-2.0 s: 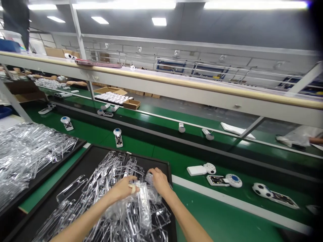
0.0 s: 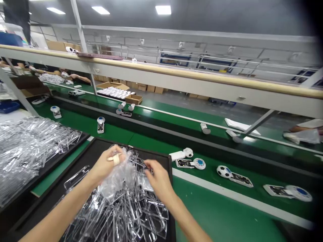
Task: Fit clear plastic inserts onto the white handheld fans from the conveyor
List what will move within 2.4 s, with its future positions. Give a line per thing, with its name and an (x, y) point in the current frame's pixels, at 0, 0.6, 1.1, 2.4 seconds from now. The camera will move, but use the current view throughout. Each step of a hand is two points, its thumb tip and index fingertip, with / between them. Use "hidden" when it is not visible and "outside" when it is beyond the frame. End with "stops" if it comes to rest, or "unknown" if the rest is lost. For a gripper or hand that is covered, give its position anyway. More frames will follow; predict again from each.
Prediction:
crumpled clear plastic bags: (116, 178) (123, 190) (136, 188) (117, 189)
left hand: (128, 157)/(123, 159) (135, 173)/(138, 166) (141, 165)/(141, 170) (133, 167)/(132, 166)
right hand: (146, 172)/(142, 164) (150, 182)/(142, 170) (150, 169)/(146, 161) (141, 162)/(140, 165)

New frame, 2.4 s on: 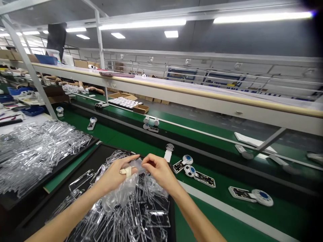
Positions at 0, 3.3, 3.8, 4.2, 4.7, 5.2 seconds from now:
soccer-ball pattern handheld fan: (169, 153) (169, 153) (126, 128) (119, 129) (106, 129) (98, 124)
clear plastic insert: hidden hidden hidden (126, 139) (92, 111) (76, 102)
right hand: (146, 164)/(144, 167) (127, 160)/(129, 157) unknown

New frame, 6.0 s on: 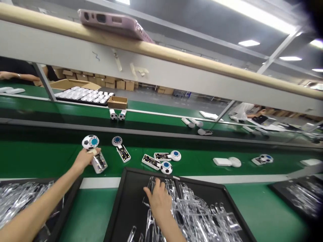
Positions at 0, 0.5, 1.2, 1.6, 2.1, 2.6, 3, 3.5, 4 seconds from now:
soccer-ball pattern handheld fan: (94, 153) (20, 158) stops
white handheld fan with blue hub: (121, 149) (113, 147) (112, 214) hidden outside outside outside stops
soccer-ball pattern handheld fan: (157, 163) (157, 163) (157, 163) (157, 163) (157, 163) (157, 163) (108, 167) (122, 177) (139, 191)
clear plastic insert: (99, 162) (17, 165) stops
clear plastic insert: (152, 188) (149, 180) hidden hidden outside outside outside stops
clear plastic insert: hidden hidden hidden hidden hidden (145, 197) (159, 185) (140, 210) (144, 228)
left hand: (101, 151)/(97, 152) (118, 140)/(109, 139) (132, 163)/(125, 155) (133, 176)/(135, 169) (128, 223)/(124, 208) unknown
right hand: (148, 187)/(154, 181) (156, 197)/(154, 182) (133, 195)/(136, 172) (139, 212)/(143, 186) (146, 204)/(133, 219) (151, 202)/(150, 190) (158, 188)/(160, 178) (144, 202)/(148, 181) (143, 211)/(153, 185)

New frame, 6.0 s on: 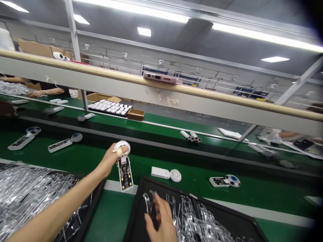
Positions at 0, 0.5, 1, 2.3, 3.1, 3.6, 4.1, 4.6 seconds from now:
white handheld fan with blue hub: (124, 165) (155, 188) (154, 195) (102, 148) (102, 148) (102, 148) (102, 148) hidden
white handheld fan with blue hub: (166, 174) (166, 174) (166, 174) hidden (170, 193) (165, 204) (133, 156) (118, 153)
soccer-ball pattern handheld fan: (225, 181) (225, 181) (225, 181) (225, 181) (225, 181) (225, 181) (225, 181) (184, 169)
clear plastic insert: (151, 205) (157, 200) (165, 207) (100, 153) (100, 153) (100, 153) (100, 153) hidden
clear plastic insert: hidden hidden hidden (176, 198) (166, 205) (173, 220) (132, 162) hidden
left hand: (127, 147)/(125, 146) (160, 171)/(151, 166) (164, 193)/(157, 185) unknown
right hand: (151, 210)/(153, 189) (157, 204)/(162, 186) (174, 191)/(163, 200) (176, 195)/(175, 186) (165, 214)/(174, 190) (185, 203)/(173, 213) (193, 222)/(197, 217) (198, 228)/(196, 220)

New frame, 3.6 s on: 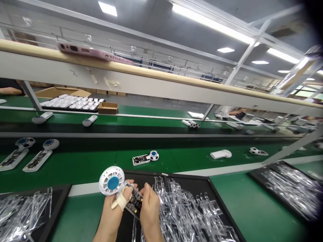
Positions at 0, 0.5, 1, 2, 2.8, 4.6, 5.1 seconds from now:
white handheld fan with blue hub: (122, 192) (101, 152) (81, 152) (81, 152) (81, 152) hidden hidden
soccer-ball pattern handheld fan: (145, 158) (145, 158) (139, 154) (142, 209) hidden (143, 164) (165, 162)
white handheld fan: (221, 154) (221, 154) (221, 154) (221, 154) (221, 154) (221, 154) (185, 159)
clear plastic insert: (134, 202) (100, 158) hidden hidden hidden hidden hidden
clear plastic insert: hidden (162, 190) (163, 188) (136, 207) (147, 219) (127, 169) (125, 171)
left hand: (133, 187)/(131, 181) (109, 145)/(103, 144) (144, 162)/(143, 151) (139, 165)/(135, 166) (128, 175)/(125, 170) (128, 156)/(122, 158) (178, 162)/(174, 150)
right hand: (147, 183)/(138, 195) (161, 195)/(165, 189) (165, 198)/(164, 192) (140, 212)/(144, 191) (143, 210)/(149, 190) (178, 198)/(179, 188) (190, 213)/(185, 199)

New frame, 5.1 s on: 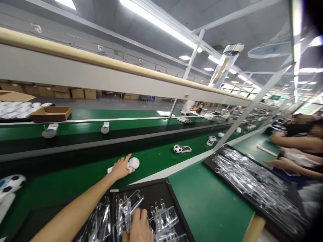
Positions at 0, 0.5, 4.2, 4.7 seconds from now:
white handheld fan: (125, 167) (113, 170) outside outside
left hand: (130, 168)/(128, 155) (116, 158)/(116, 151) outside unknown

